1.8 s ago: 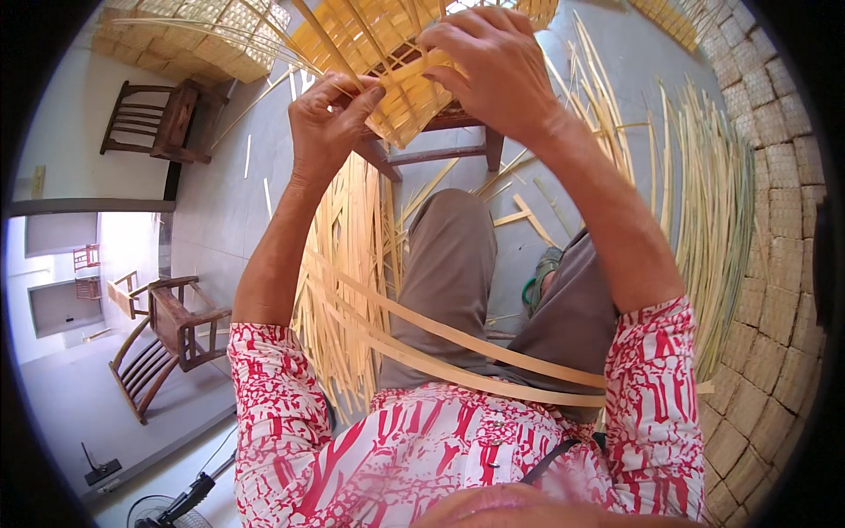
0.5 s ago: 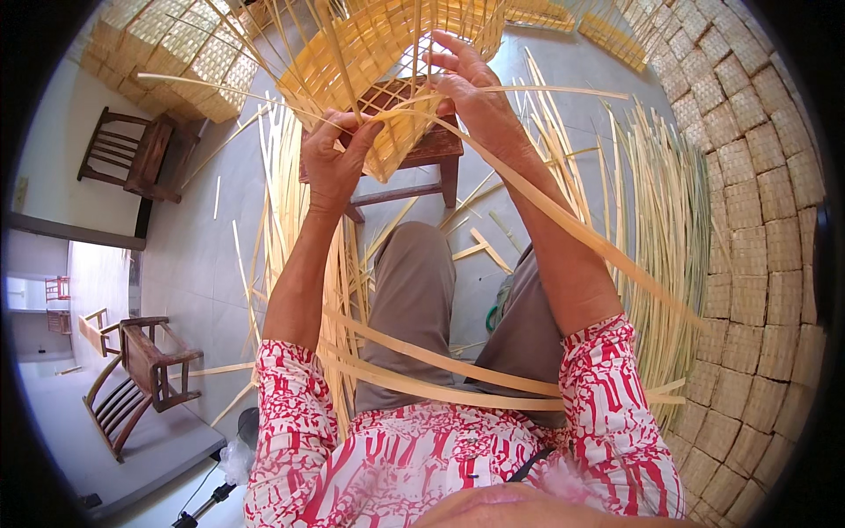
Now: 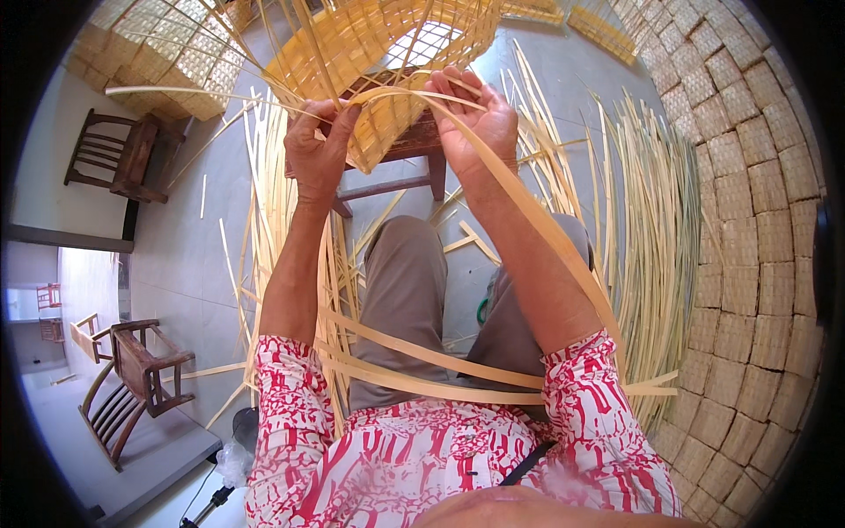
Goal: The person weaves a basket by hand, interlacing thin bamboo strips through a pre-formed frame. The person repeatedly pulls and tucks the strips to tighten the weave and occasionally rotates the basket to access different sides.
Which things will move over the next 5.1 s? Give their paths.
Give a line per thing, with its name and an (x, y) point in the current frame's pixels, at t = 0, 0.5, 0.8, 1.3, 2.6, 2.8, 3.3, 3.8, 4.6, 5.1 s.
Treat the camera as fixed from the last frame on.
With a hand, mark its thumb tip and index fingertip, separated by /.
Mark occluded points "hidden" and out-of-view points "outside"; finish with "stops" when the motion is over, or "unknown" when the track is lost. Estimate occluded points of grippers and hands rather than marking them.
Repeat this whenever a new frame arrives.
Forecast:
unfinished woven bamboo basket: (380, 69) (372, 74) (381, 85) (371, 106) (376, 74) (376, 79) (377, 82) (368, 96) (355, 84) (360, 86)
long flat bamboo weaving strip: (518, 191) (542, 116) (458, 75) (394, 95) (414, 40) (413, 41) (498, 60) (514, 71) (555, 190) (535, 224)
left hand: (357, 110)/(347, 108) (349, 106)/(343, 106) (312, 120)/(307, 122) (276, 138)/(273, 130) (358, 93)/(352, 93) (361, 93)/(355, 95) (360, 88)/(360, 57) (370, 117)/(367, 104) (416, 96)/(409, 89) (415, 85)/(407, 80)
right hand: (486, 87)/(464, 74) (443, 80)/(439, 70) (433, 88)/(429, 90) (467, 88)/(463, 81) (403, 105)/(378, 87) (400, 100)/(380, 89) (452, 91)/(443, 88) (475, 91)/(472, 80) (431, 70)/(421, 42) (475, 64)/(451, 73)

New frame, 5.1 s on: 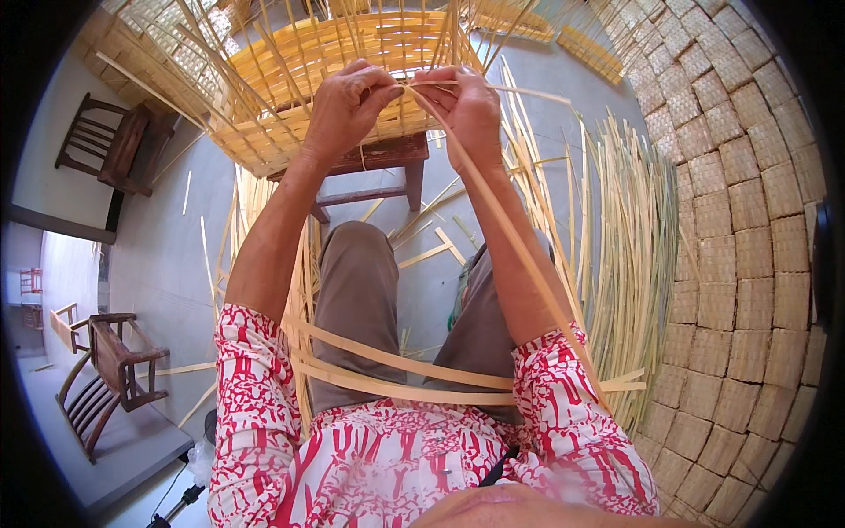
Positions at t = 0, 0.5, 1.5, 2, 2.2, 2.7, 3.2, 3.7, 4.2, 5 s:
unfinished woven bamboo basket: (346, 86) (345, 88) (303, 98) (312, 105) (320, 104) (326, 94) (330, 103) (348, 119) (355, 150) (363, 178)
long flat bamboo weaving strip: (508, 227) (498, 83) (533, 151) (519, 210) (512, 229) (547, 99) (586, 158) (549, 138) (529, 130) (495, 133)
left hand: (398, 88)/(391, 84) (378, 85)/(380, 85) (419, 102)/(412, 96) (417, 101)/(415, 92) (420, 99)/(413, 92) (415, 78)/(412, 76) (399, 100)/(391, 94) (364, 135)/(356, 99) (371, 145)/(359, 140) (350, 190)/(350, 183)
right hand: (456, 70)/(433, 78) (439, 94)/(436, 90) (511, 85)/(501, 91) (419, 98)/(422, 71) (427, 86)/(434, 90) (451, 103)/(461, 81) (451, 98)/(449, 95) (419, 118)/(419, 110) (386, 143)/(397, 140) (364, 176)/(394, 160)

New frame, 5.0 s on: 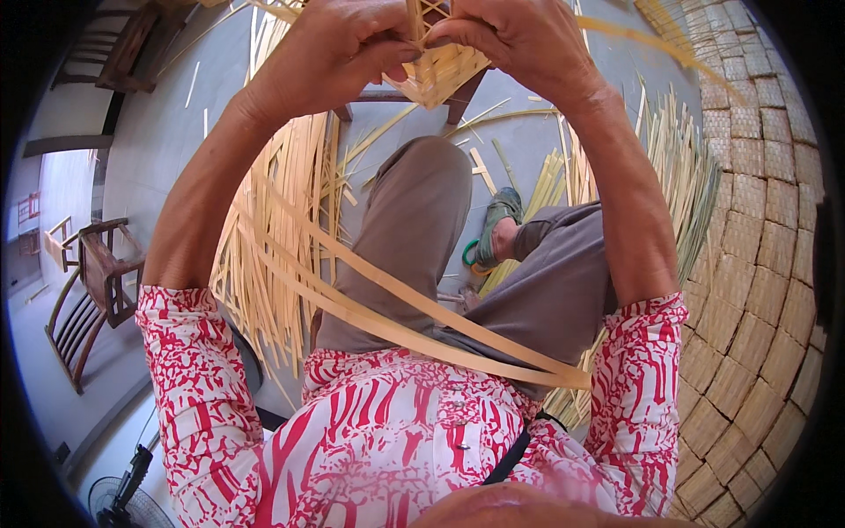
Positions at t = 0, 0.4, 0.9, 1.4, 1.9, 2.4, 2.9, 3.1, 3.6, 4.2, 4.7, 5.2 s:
unfinished woven bamboo basket: (429, 37) (427, 24) outside outside outside outside outside outside outside outside (394, 2) outside
long flat bamboo weaving strip: (621, 32) (430, 41) outside (541, 72) (553, 155) (597, 71) outside outside outside (592, 34) (598, 57) (595, 66)
left hand: (407, 48)/(407, 42) (395, 44)/(401, 26) (376, 17)/(368, 18) (391, 21)/(376, 12) (396, 19)/(385, 10) (392, 11)/(384, 4) (382, 5)/(374, 1) (397, 5)/(384, 2) (290, 36)/(285, 33) (274, 29)/(228, 18) outside (425, 3)/outside
right hand: (436, 29)/(475, 28) (425, 19)/(465, 15) outside outside outside outside outside outside outside outside (461, 17)/(453, 15) (457, 17)/(453, 14)

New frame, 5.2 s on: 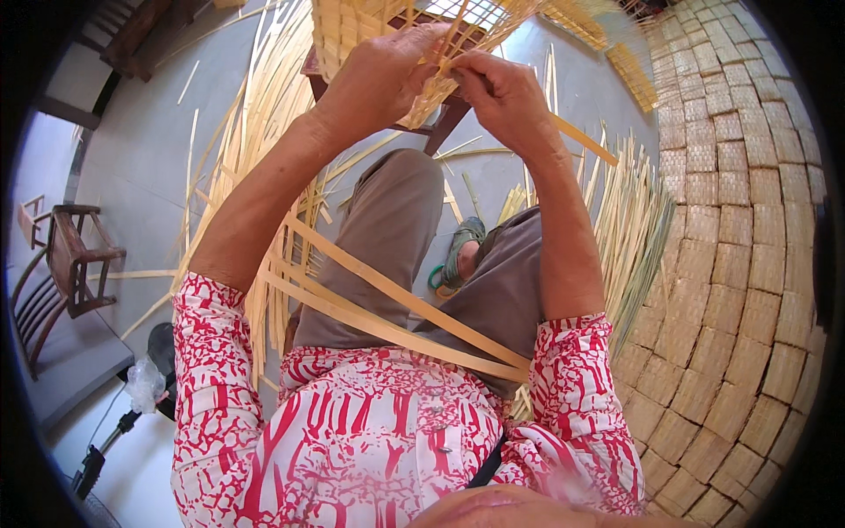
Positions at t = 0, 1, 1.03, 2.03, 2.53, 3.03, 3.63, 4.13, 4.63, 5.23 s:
unfinished woven bamboo basket: (416, 37) (427, 75) (429, 75) (446, 11) outside (449, 0) (459, 6) (433, 9) (414, 29) (427, 1)
long flat bamboo weaving strip: (565, 128) (440, 95) (441, 95) (465, 57) (515, 208) (544, 39) (486, 23) (487, 10) (473, 26) (470, 22)
left hand: (436, 59)/(446, 40) (412, 89)/(415, 75) (412, 90)/(416, 73) (399, 65)/(387, 55) (405, 61)/(391, 50) (411, 53)/(400, 45) (405, 54)/(396, 44) (345, 19)/(338, 21) (324, 28)/(321, 24) (394, 71)/(404, 55)
right hand: (459, 74)/(455, 69) (442, 80)/(464, 83) (443, 82)/(463, 83) (510, 39)/(502, 33) (447, 33)/(434, 42) (519, 20)/(500, 21) (552, 32)/(518, 30) (502, 35)/(488, 31) (499, 28)/(490, 25) (496, 28)/(491, 26)

